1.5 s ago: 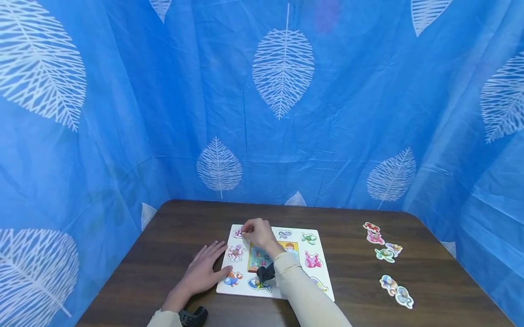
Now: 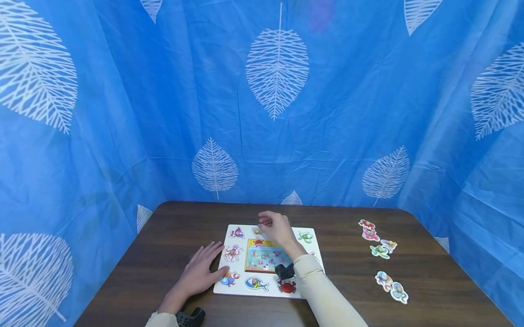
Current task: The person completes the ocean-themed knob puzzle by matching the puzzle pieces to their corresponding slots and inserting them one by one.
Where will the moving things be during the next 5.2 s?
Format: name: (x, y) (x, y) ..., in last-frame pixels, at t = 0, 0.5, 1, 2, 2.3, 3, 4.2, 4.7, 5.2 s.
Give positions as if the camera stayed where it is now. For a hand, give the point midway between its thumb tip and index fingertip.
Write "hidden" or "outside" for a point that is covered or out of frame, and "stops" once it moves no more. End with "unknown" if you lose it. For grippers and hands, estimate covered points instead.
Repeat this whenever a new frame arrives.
pink sea creature puzzle piece: (370, 234) (370, 234) (370, 234) (370, 234) (370, 234) (370, 235) (357, 236) (340, 242) (320, 250)
right hand: (260, 221) (283, 219) (312, 219) (369, 228) (373, 232) (374, 235) (359, 235) (342, 243) (322, 251)

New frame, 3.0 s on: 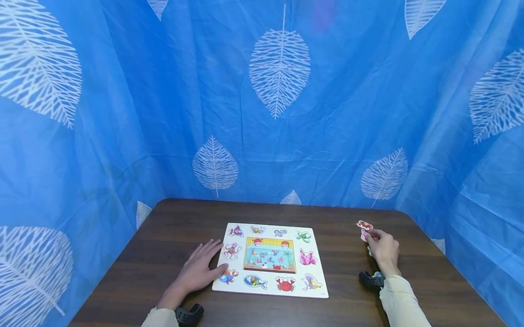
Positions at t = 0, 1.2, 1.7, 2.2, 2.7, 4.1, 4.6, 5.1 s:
pink sea creature puzzle piece: (368, 235) (355, 236) (337, 241) (318, 250) (307, 257) stops
right hand: (372, 235) (357, 236) (339, 242) (319, 251) (307, 258) (306, 259) (320, 244) (345, 229)

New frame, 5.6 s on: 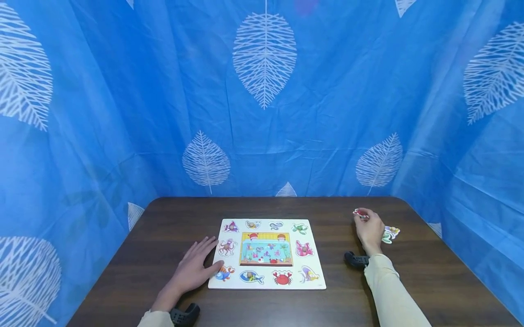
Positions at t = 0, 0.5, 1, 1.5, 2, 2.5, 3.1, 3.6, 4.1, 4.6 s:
red crab puzzle piece: (361, 213) (358, 214) (355, 217) (348, 222) (342, 229) (335, 236) (312, 248) (286, 270) (282, 277) (281, 276)
right hand: (361, 212) (363, 213) (359, 215) (351, 219) (347, 226) (339, 237) (316, 251) (290, 273) (282, 278) (281, 278)

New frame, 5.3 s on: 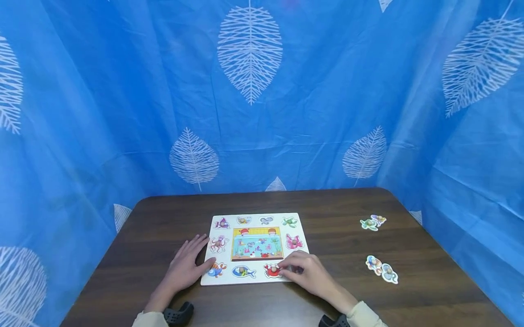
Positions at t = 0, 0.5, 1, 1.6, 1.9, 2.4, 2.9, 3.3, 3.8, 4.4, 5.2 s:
blue and orange hermit crab puzzle piece: (374, 264) (374, 264) (373, 264) (372, 263) (370, 261) (358, 256) (346, 255) (335, 251) (299, 239) (260, 246) (218, 266)
right hand: (281, 272) (320, 254) (360, 249) (371, 263) (370, 262) (359, 259) (349, 256) (338, 253) (301, 242) (261, 250) (221, 266)

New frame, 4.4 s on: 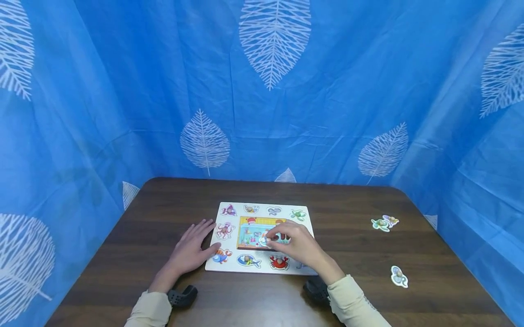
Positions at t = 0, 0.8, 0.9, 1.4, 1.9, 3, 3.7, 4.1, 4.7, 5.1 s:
blue and orange hermit crab puzzle piece: (267, 239) (223, 254) (222, 255) stops
right hand: (268, 243) (226, 255) (224, 255) (220, 260) (220, 262) (272, 214) (335, 203) (367, 207) (386, 217) (385, 223)

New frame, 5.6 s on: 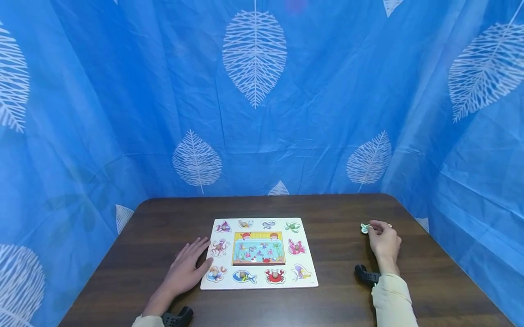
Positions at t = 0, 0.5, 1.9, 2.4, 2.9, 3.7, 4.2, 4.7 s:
green turtle puzzle piece: (369, 229) (349, 223) (299, 227) (290, 222) (287, 221) stops
right hand: (374, 226) (354, 221) (300, 225) (295, 222) (291, 222) stops

